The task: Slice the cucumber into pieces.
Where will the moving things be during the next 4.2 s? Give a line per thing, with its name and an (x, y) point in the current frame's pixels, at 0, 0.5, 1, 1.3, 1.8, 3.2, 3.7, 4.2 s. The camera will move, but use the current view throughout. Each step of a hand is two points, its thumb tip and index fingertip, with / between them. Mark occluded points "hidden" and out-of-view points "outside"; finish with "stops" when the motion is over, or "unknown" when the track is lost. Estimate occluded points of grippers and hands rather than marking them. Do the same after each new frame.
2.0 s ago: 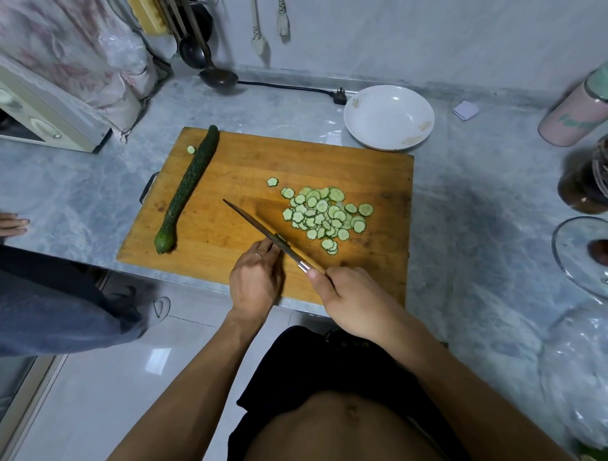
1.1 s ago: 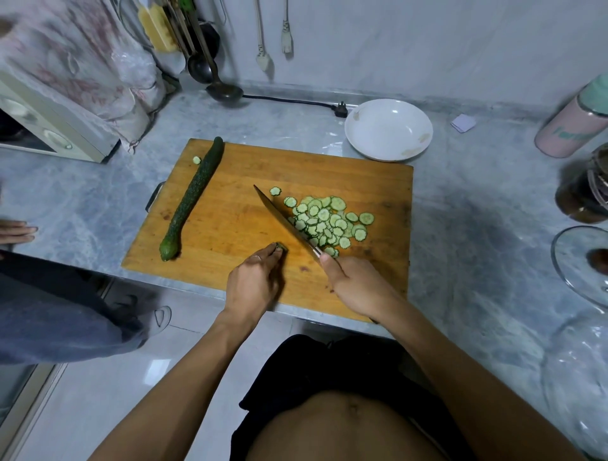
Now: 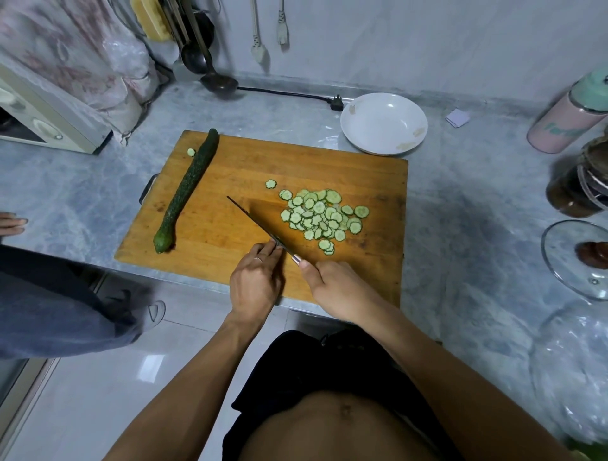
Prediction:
cleaver with striped blade: (272, 236) (292, 227) (281, 244) (282, 241) (276, 236) (274, 234) (289, 225) (280, 243)
left hand: (272, 267)/(281, 249) (275, 260)/(279, 247) (277, 258)/(280, 247) (276, 260)/(281, 244) (276, 259)/(282, 244) (276, 258)/(277, 246) (275, 253)/(277, 243) (274, 253)/(275, 247)
right hand: (302, 257)/(314, 286) (319, 247)/(338, 280) (313, 269)/(331, 300) (315, 268)/(334, 298) (308, 259)/(323, 290) (306, 254)/(325, 285) (319, 247)/(339, 279) (315, 266)/(335, 295)

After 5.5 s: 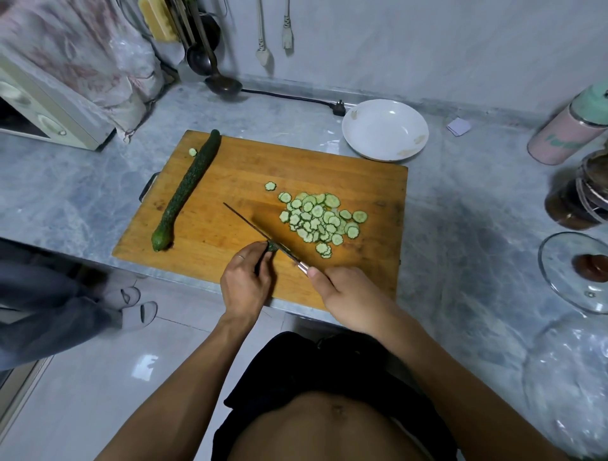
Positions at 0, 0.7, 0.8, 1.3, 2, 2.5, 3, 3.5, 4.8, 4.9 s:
cleaver with striped blade: (275, 243) (274, 250) (273, 250) (269, 240) (293, 230) (282, 237) (286, 229) (279, 233) (268, 237) (279, 230)
short cut cucumber: (263, 259) (262, 266) (262, 266) (265, 266) (248, 263) stops
left hand: (266, 255)/(266, 246) (267, 258)/(269, 251) (268, 258)/(268, 250) (269, 259)/(269, 250) (270, 231)/(271, 225) (281, 224)/(283, 209) (282, 217)/(297, 210) (253, 206)/(268, 198) (248, 265)/(246, 251) (251, 264)/(251, 250)
right hand: (308, 264)/(328, 297) (308, 276)/(324, 309) (306, 274)/(324, 308) (300, 258)/(318, 291) (320, 263)/(345, 266) (289, 256)/(315, 251) (286, 250)/(314, 253) (285, 259)/(310, 273) (297, 245)/(300, 280) (308, 239)/(310, 276)

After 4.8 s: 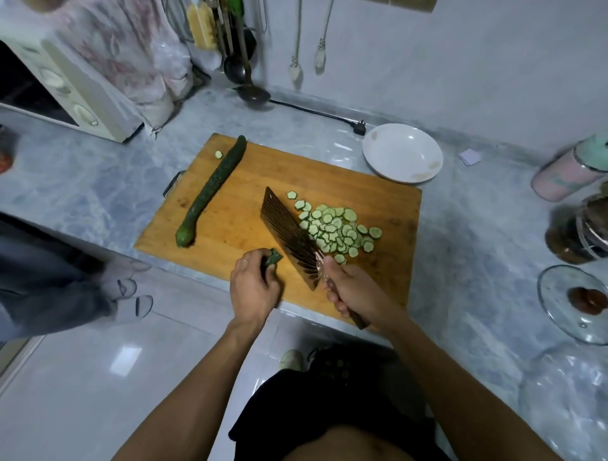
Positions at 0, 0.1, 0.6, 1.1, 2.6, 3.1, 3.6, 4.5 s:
cleaver with striped blade: (296, 244) (306, 239) (301, 244) (296, 256) (309, 251) (293, 254) (291, 250) (309, 243)
short cut cucumber: (268, 262) (272, 264) (280, 265) (282, 269) (281, 267) (281, 271) (279, 273) (289, 273)
left hand: (269, 269)/(268, 255) (272, 268)/(272, 255) (285, 262)/(282, 254) (286, 267)/(287, 259) (284, 268)/(285, 256) (284, 267)/(285, 257) (282, 267)/(282, 257) (292, 269)/(293, 256)
right hand: (323, 255)/(323, 288) (334, 249)/(332, 285) (334, 273)/(341, 303) (326, 284)/(345, 312) (339, 277)/(353, 310) (325, 281)/(341, 315) (318, 270)/(331, 309) (339, 268)/(346, 304)

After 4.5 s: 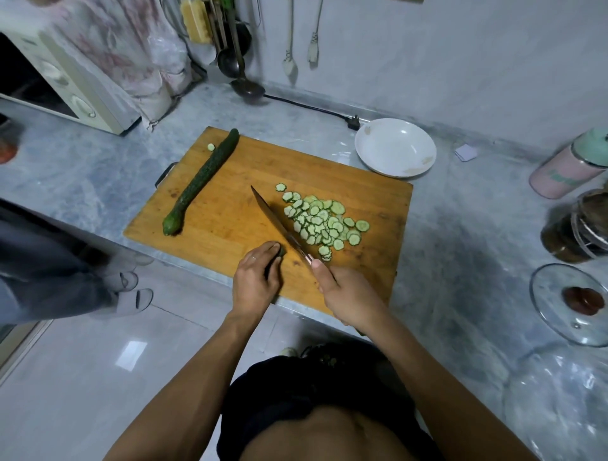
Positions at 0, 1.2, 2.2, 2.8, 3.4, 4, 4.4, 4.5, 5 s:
cleaver with striped blade: (286, 231) (278, 238) (311, 251) (312, 249) (298, 234) (277, 249) (274, 242) (270, 241) (270, 234)
short cut cucumber: (271, 262) (272, 266) (259, 272) (259, 272) (268, 260) stops
left hand: (274, 259)/(276, 247) (273, 265)/(277, 249) (302, 235)/(314, 233) (281, 219)/(300, 204) (277, 262)/(273, 247) (272, 259)/(270, 252) (269, 260)/(265, 247) stops
right hand: (315, 256)/(322, 293) (306, 262)/(316, 302) (316, 269)/(336, 268) (324, 272)/(345, 275) (326, 262)/(339, 294) (308, 278)/(326, 308) (307, 265)/(324, 300) (302, 264)/(320, 298) (300, 254)/(313, 291)

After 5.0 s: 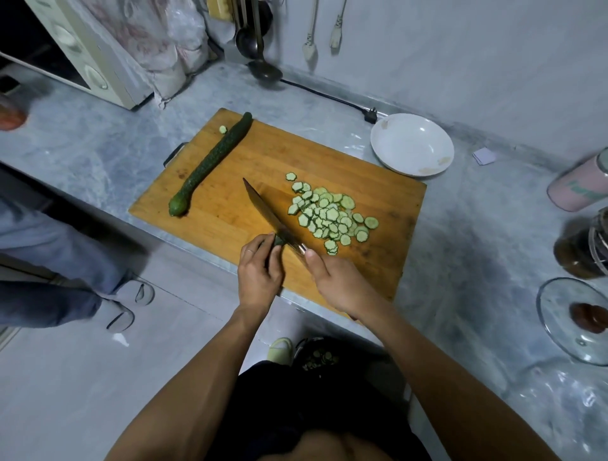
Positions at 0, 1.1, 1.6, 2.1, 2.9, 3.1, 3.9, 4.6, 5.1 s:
cleaver with striped blade: (278, 223) (284, 242) (279, 235) (290, 232) (311, 243) (314, 244) (280, 236) stops
short cut cucumber: (272, 251) (269, 257) (265, 253) (271, 254) (260, 264) (260, 264) (268, 256) (264, 252) (265, 251)
left hand: (274, 248)/(272, 236) (276, 251)/(277, 244) (274, 251)/(275, 241) (273, 249)/(273, 239) (298, 221)/(303, 216) (286, 214)/(298, 202) (276, 253)/(276, 244) stops
right hand: (307, 246)/(317, 285) (314, 275)/(327, 308) (308, 262)/(323, 299) (317, 245)/(324, 282) (316, 265)/(339, 262) (321, 266)/(344, 268) (312, 265)/(335, 296) (306, 268)/(326, 300) (308, 265)/(326, 300)

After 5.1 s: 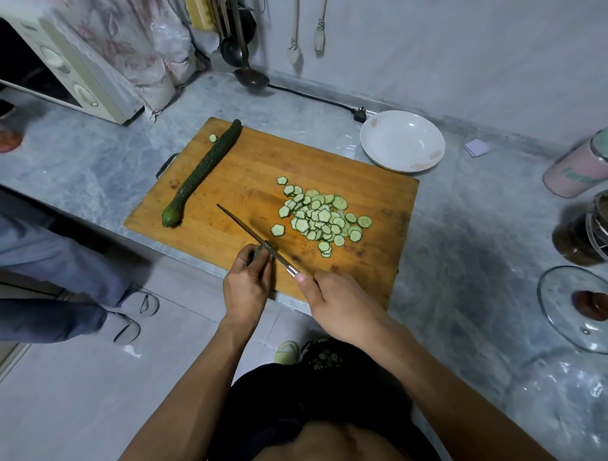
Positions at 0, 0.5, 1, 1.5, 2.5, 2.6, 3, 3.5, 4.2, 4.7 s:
cleaver with striped blade: (265, 245) (262, 236) (257, 231) (298, 244) (278, 240) (267, 246) (259, 254) (260, 251) (256, 241) (261, 246)
left hand: (269, 260)/(269, 253) (266, 255)/(265, 249) (270, 259)/(269, 251) (247, 257)/(256, 240) (264, 263)/(262, 254) (266, 263)/(264, 255) stops
right hand: (297, 270)/(317, 303) (297, 256)/(323, 289) (290, 254)/(307, 282) (320, 272)/(344, 287) (311, 269)/(338, 295) (303, 273)/(334, 297) (294, 282)/(324, 306) (295, 276)/(322, 302) (284, 261)/(302, 288) (295, 270)/(315, 299)

